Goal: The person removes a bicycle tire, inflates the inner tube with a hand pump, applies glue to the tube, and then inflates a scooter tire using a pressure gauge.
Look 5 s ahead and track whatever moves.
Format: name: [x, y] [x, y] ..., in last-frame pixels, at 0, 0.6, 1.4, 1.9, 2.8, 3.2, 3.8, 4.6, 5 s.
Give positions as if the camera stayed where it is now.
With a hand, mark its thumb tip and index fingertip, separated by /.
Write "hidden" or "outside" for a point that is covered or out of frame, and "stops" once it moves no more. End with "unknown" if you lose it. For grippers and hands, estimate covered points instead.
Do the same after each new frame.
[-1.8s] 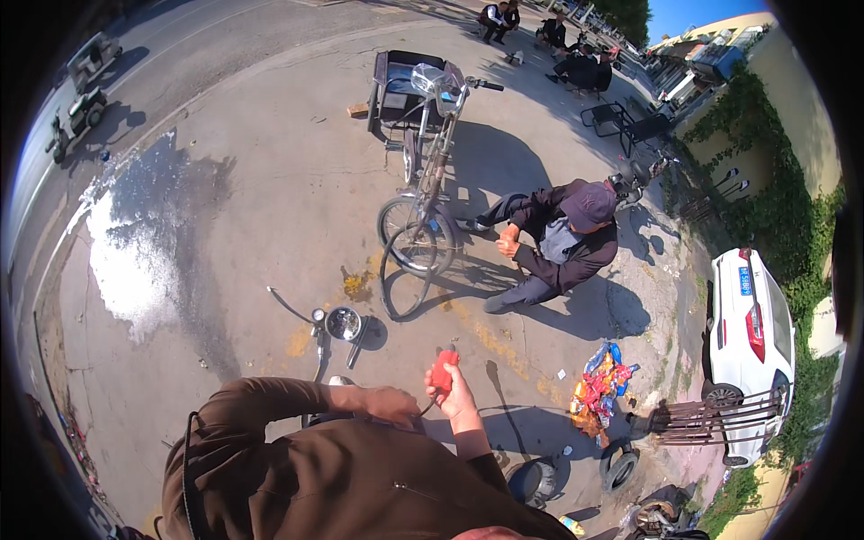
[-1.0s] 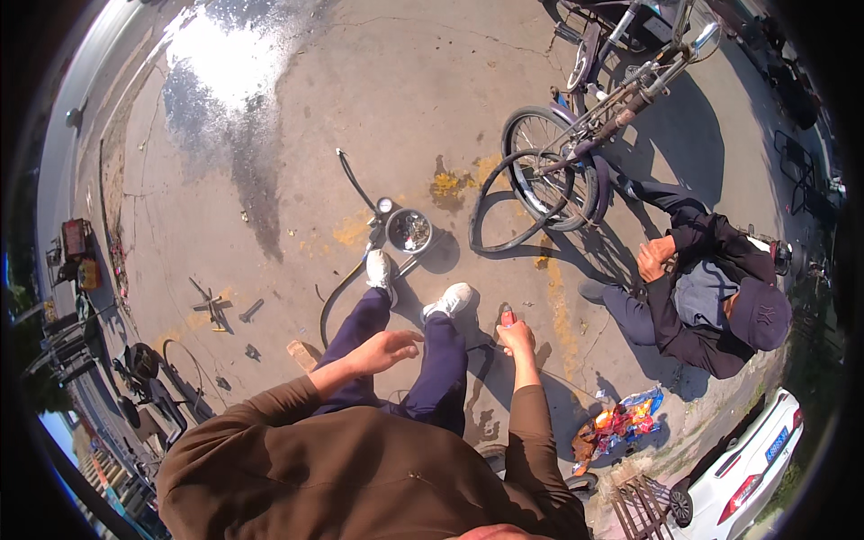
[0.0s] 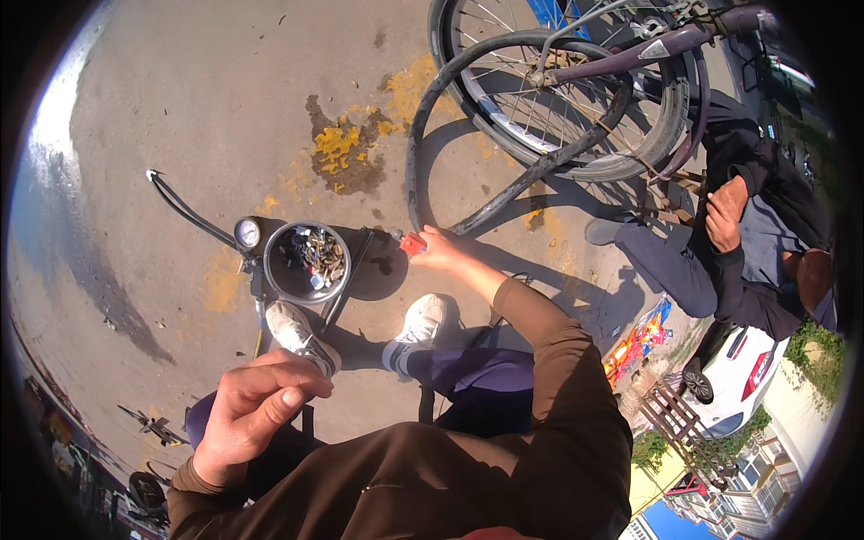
red corded rotary grinder: [412, 244] [510, 189] [536, 188] [547, 163] [611, 108] [632, 94] [611, 95] [635, 93] [624, 76]
black bicycle inner tube: [416, 128] [416, 128] [418, 112] hidden hidden [368, 92] [345, 77] [317, 121] [310, 135]
left hand: [304, 394]/[323, 390] [416, 90]/[424, 83] [498, 25]/outside unknown
right hand: [412, 263]/[415, 244] [496, 196]/[508, 188] [520, 187]/[536, 182] [534, 173]/[553, 157] [592, 113]/[598, 115] [610, 90]/[627, 79] [589, 92]/[602, 93] [624, 79]/[629, 75] [612, 63]/[621, 55]

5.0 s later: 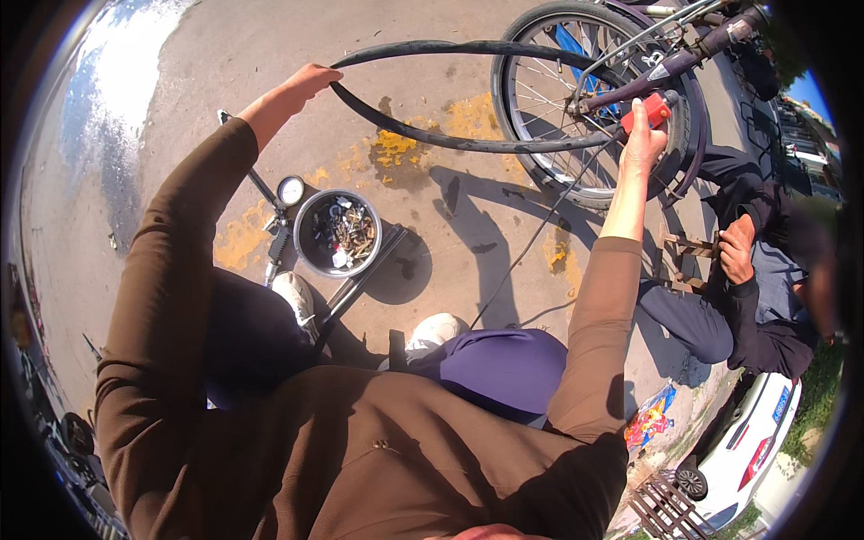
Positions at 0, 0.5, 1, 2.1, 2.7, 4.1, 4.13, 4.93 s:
red corded rotary grinder: [647, 113] [491, 135] [464, 117] [492, 173] [480, 162] [519, 165] [513, 169] [495, 196]
black bicycle inner tube: [385, 123] [398, 82] [417, 117] [468, 153] [450, 150] [464, 147] [463, 147] [473, 145]
left hand: [340, 77]/[339, 79] [360, 165]/[369, 117] [348, 161]/[361, 145] [442, 215]/[439, 214] [447, 189]/[434, 197] [445, 165]/[456, 156] stops
right hand: [637, 100]/[645, 98] [478, 130]/[477, 109] [463, 108]/[435, 100] [483, 168]/[471, 157] [475, 153]/[452, 152] [516, 151]/[494, 146] [506, 160]/[483, 153] [522, 166]/[476, 174]

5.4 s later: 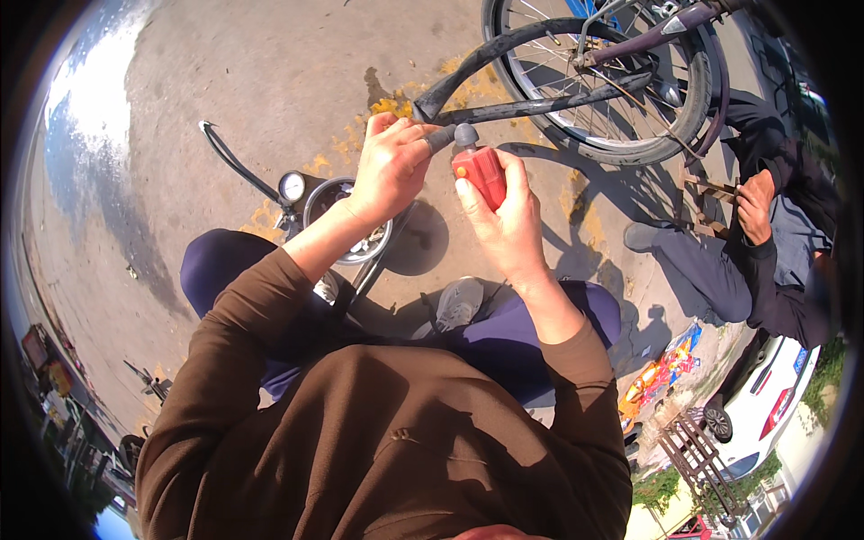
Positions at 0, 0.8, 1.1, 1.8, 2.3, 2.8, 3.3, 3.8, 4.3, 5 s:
red corded rotary grinder: [479, 174] [468, 168] [459, 172] [452, 167] [457, 162] [461, 162] [455, 168] [445, 173] [452, 166] [458, 165]
left hand: [424, 153]/[439, 148] [422, 152]/[430, 150] [423, 152]/[432, 147] [425, 150]/[425, 147] [421, 152]/[424, 149] [413, 153]/[422, 150] [409, 155]/[417, 155] [407, 156]/[412, 158] [409, 157]/[415, 158] [415, 156]/[424, 151]
right hand: [458, 184]/[482, 155] [453, 181]/[483, 139] [447, 182]/[476, 140] [443, 179]/[475, 135] [441, 179]/[471, 137] [442, 179]/[472, 138] [443, 181]/[472, 139] [437, 186]/[466, 140] [442, 181]/[471, 137] [444, 181]/[474, 135]

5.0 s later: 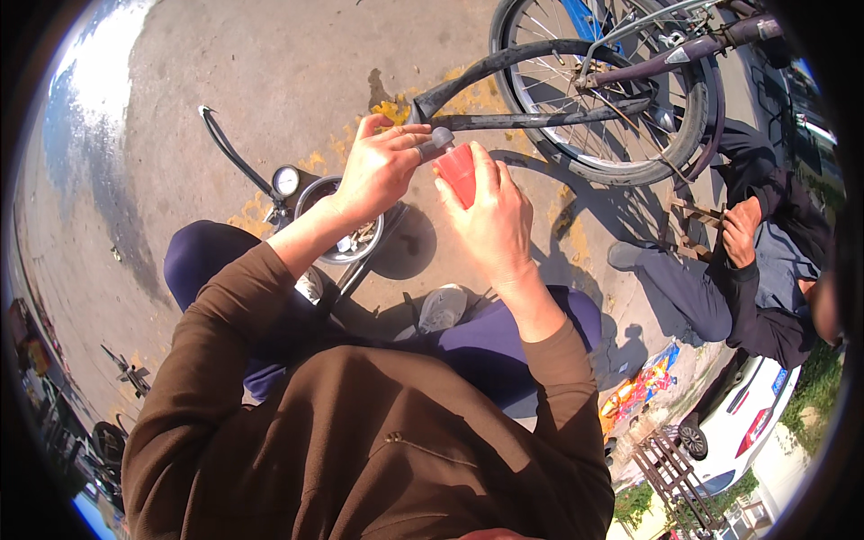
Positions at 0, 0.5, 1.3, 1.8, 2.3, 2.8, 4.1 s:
left hand: [414, 161]/[424, 157] [418, 158]/[429, 155] [416, 158]/[412, 166] [422, 151]/[429, 143] [428, 152]/[435, 143] [431, 151]/[437, 142] [427, 156]/[407, 167]

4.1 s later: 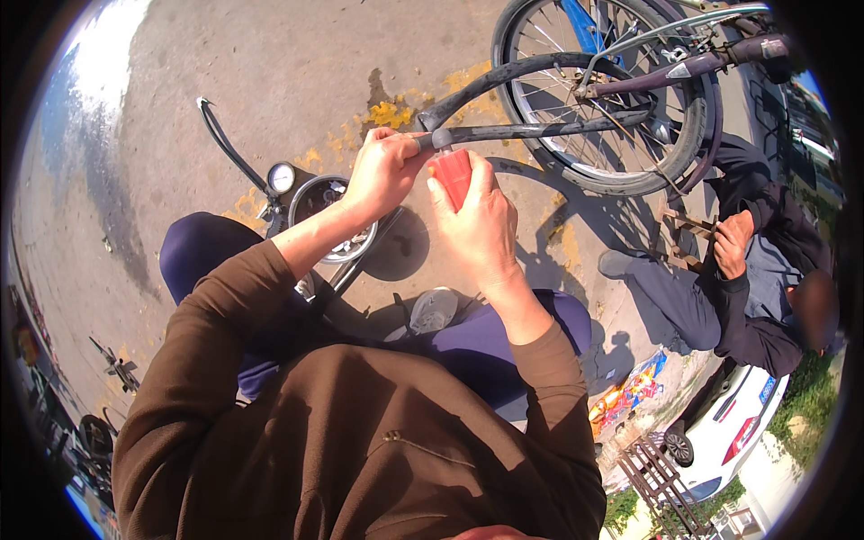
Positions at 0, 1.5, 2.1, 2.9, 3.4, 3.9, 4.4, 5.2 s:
black bicycle inner tube: [467, 134] [455, 114] [456, 113] [455, 109] [458, 113] [456, 112] [456, 114] [468, 110]
left hand: [426, 159]/[406, 168] [425, 158]/[432, 158] [426, 159]/[432, 157] [428, 155]/[433, 155] [430, 158]/[442, 157] stops

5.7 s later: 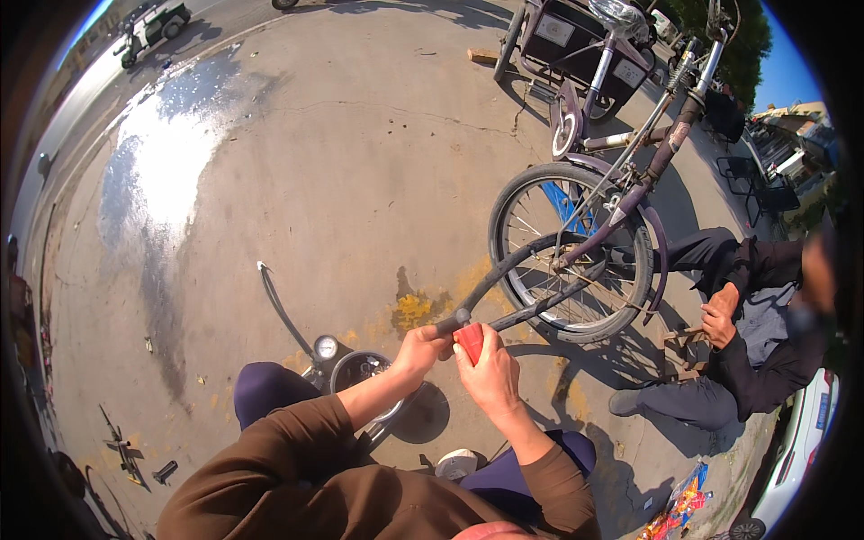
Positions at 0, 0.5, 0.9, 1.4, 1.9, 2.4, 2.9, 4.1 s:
black bicycle inner tube: [475, 294] [471, 293] [470, 297] [470, 295] [469, 293] [468, 292] [474, 293] [480, 315]

